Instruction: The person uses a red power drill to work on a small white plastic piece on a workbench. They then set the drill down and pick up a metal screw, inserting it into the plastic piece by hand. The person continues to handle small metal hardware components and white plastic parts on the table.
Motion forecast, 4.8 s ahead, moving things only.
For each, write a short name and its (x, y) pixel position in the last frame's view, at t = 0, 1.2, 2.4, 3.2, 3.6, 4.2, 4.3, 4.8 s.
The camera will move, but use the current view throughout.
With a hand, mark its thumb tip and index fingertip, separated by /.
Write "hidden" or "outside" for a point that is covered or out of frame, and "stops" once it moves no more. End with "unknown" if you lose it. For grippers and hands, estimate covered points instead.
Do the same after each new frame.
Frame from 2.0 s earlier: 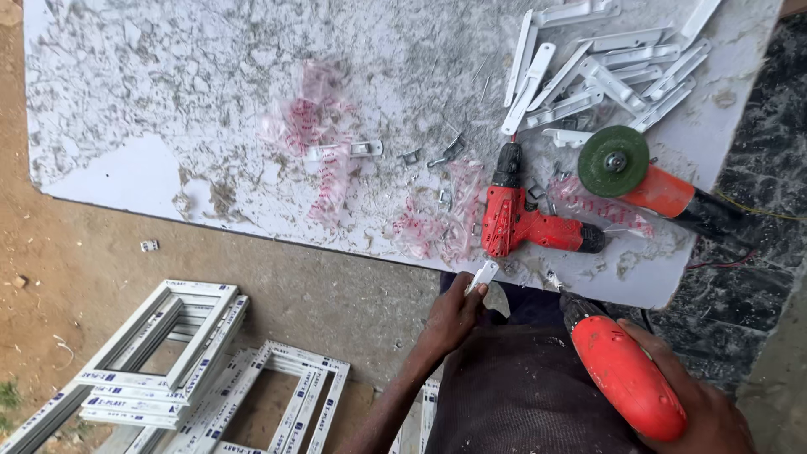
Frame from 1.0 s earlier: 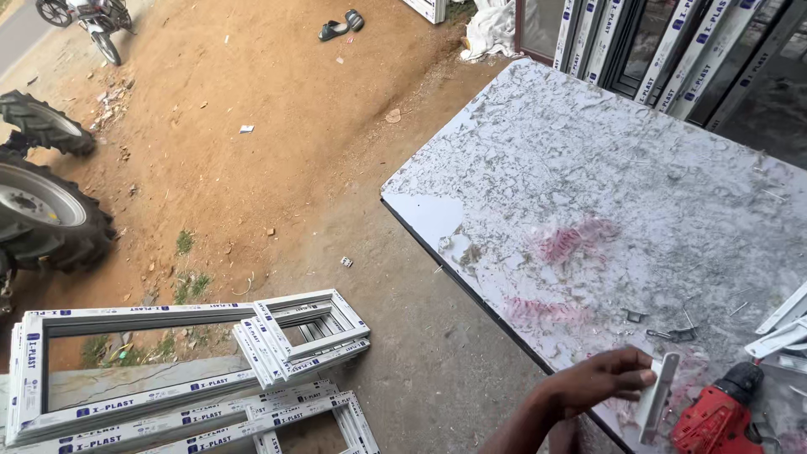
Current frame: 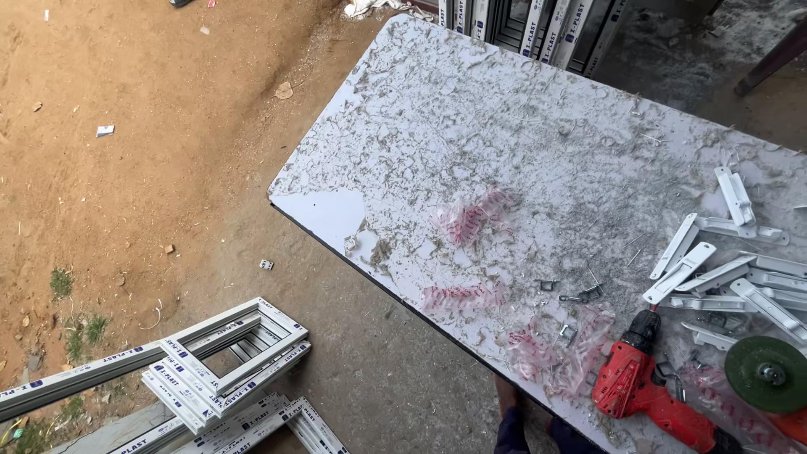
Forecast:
white plastic window latch: hidden (602, 429) outside (581, 429) (583, 421) (557, 421) (533, 421) (564, 368)
left hand: (596, 383)/(596, 379) (612, 433)/(605, 430) outside (589, 433)/(581, 435) (590, 425)/(583, 434) (569, 425)/(559, 426) (554, 424)/(538, 424) (613, 385)/(596, 381)
right hand: (647, 433)/(674, 382) outside outside outside outside outside outside outside

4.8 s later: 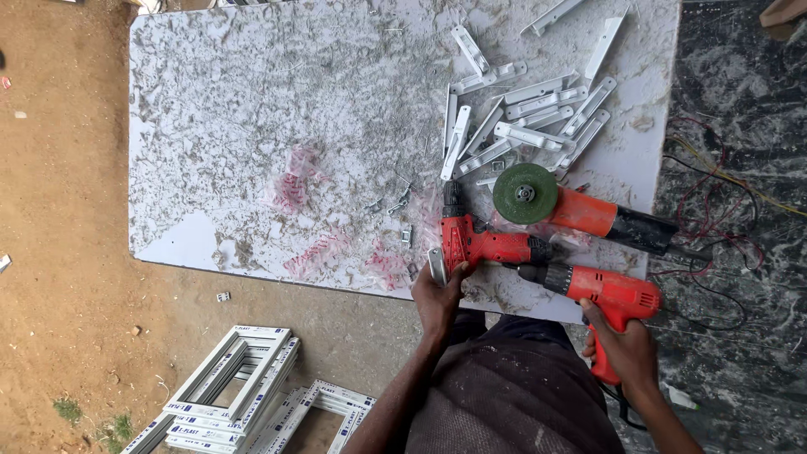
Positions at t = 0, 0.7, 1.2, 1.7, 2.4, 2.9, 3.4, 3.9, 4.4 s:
red corded power drill: (608, 295) (589, 306) stops
white plastic window latch: (438, 266) (403, 216) (421, 143) hidden hidden hidden hidden hidden hidden
white plastic window latch: (455, 143) (455, 143) (455, 143) (490, 128) (529, 104) stops
white plastic window latch: (530, 136) (530, 136) (530, 136) (541, 134) (593, 116) stops
clear plastic bag of screws: hidden hidden hidden (508, 164) (508, 164) (493, 164) (497, 173) (508, 188) (497, 206)
left hand: (464, 264)/(456, 266) (416, 215)/(420, 210) (463, 208)/(412, 144) (485, 161)/(487, 116) (483, 171)/(474, 140) (481, 178)/(467, 147) (495, 168)/(487, 153) (497, 178)/(502, 177) (490, 201)/(510, 184)
right hand: (586, 308)/(591, 325) (581, 324)/(622, 312) (543, 272)/(579, 255) (566, 155)/(585, 116) (615, 191)/(635, 165) (531, 180)/(535, 170) (514, 161)/(498, 138) (538, 179)/(525, 168) (608, 206)/(616, 190)

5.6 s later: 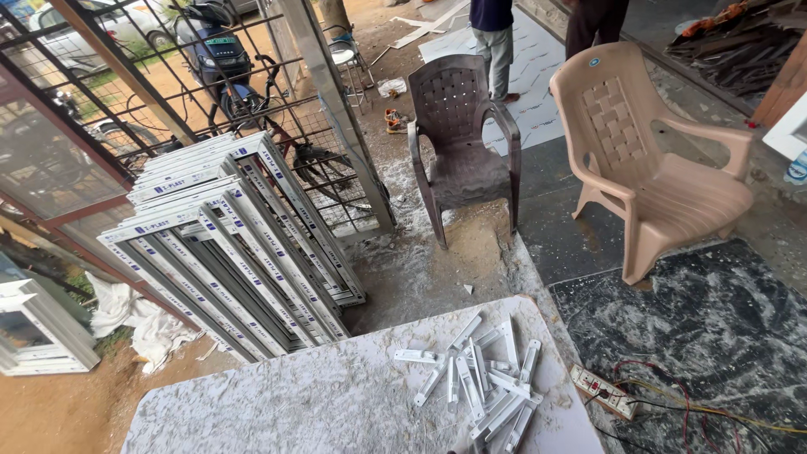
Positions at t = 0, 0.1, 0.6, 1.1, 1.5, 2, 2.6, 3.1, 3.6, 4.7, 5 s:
red cordless drill: outside outside outside outside outside outside (378, 431) (394, 414) stops
orange angle grinder with green disc: outside outside outside outside outside outside outside outside outside (591, 426) (591, 426)
left hand: (460, 442)/(467, 423) (460, 453)/(467, 435) (446, 396)/(449, 395) (421, 449)/(407, 422) outside outside outside outside outside outside/(426, 430) outside
right hand: (556, 420)/(561, 410) (560, 422)/(566, 413) outside outside outside outside outside/(363, 421) outside outside/(538, 437) outside/(528, 447) outside

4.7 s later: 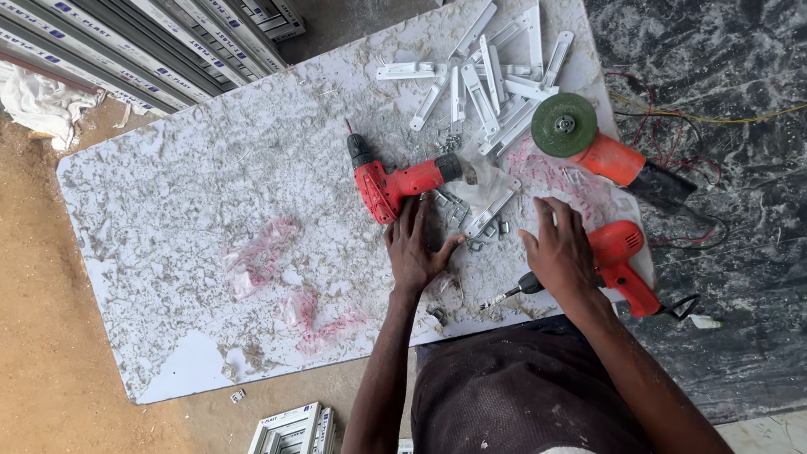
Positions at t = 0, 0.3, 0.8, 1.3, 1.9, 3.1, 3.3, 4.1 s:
small clear bag with pink print: (444, 289) (444, 289) (444, 289) (444, 289) (406, 265) (426, 266) (431, 253) (540, 159)
bunch of small metal clips: (464, 221) (454, 230) (452, 260) (445, 276) (432, 274) (424, 271) stops
left hand: (463, 242)/(424, 200) (465, 269)/(446, 224) (455, 271)/(447, 233) (435, 328)/(442, 282) (393, 307)/(376, 280) (374, 298)/(369, 284) (366, 293)/(354, 284) (390, 306)/(376, 283)
right hand: (521, 230)/(540, 193) (489, 258)/(486, 239) (500, 231)/(507, 211) (466, 300)/(465, 266) (431, 306)/(425, 261) (420, 309)/(420, 282) (434, 298)/(437, 274) (536, 232)/(549, 226)

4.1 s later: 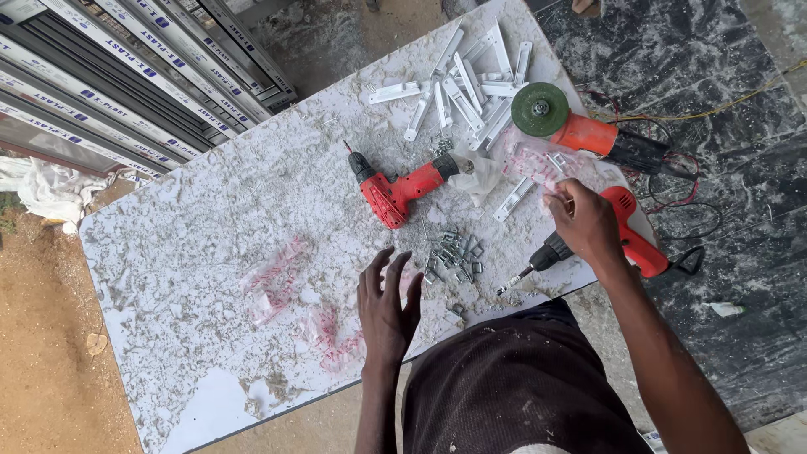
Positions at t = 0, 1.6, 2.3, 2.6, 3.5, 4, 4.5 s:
narrow clear bag with pink print: hidden (430, 238) (414, 255) (395, 261) (421, 249) (431, 258) (444, 263)
bunch of small metal clips: (451, 255) (451, 255) (451, 255) (451, 255) (450, 274) (455, 274) (465, 282)
left hand: (421, 279)/(406, 253) (433, 284)/(423, 281) (423, 279)/(405, 259) (395, 279)/(393, 278) (433, 274)/(426, 261) (435, 282)/(432, 273) (439, 275)/(437, 270)
right hand: (547, 203)/(557, 198) (459, 254)/(451, 224) unknown

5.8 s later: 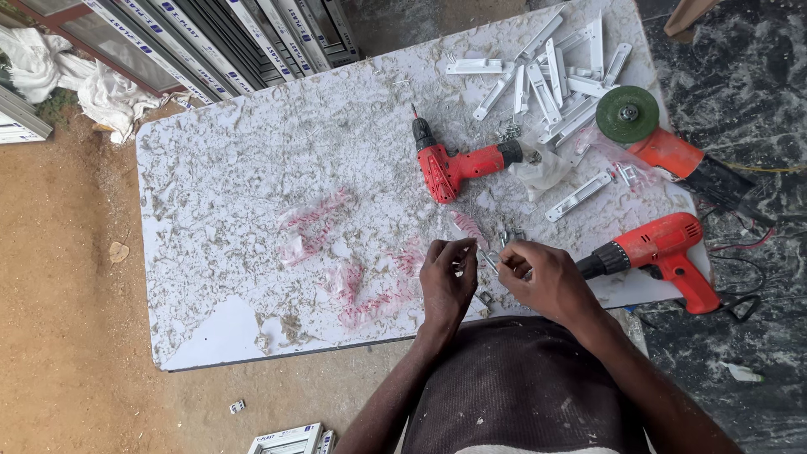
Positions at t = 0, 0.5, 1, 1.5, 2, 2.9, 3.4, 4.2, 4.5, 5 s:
narrow clear bag with pink print: (468, 231) (482, 231) (483, 239) (466, 231) (447, 244) (437, 250) (438, 253) (446, 247) (442, 252) (437, 254)
bunch of small metal clips: (497, 252) (491, 256) (484, 261) (474, 267) stops
left hand: (471, 252)/(470, 242) (476, 252)/(477, 242) (477, 251)/(480, 243) (463, 245)/(462, 233) (440, 238)/(437, 224) (424, 240)/(423, 236) (427, 248)/(424, 238) (438, 253)/(435, 239) (433, 246)/(431, 237) (432, 250)/(429, 237)
right hand: (501, 268)/(506, 260) (488, 263)/(496, 260) (488, 257)/(495, 251) (535, 230)/(542, 215) (519, 247)/(524, 225) (493, 236)/(506, 209) (489, 253)/(490, 239) (465, 230)/(464, 213) (474, 255)/(491, 233) (484, 253)/(492, 243)

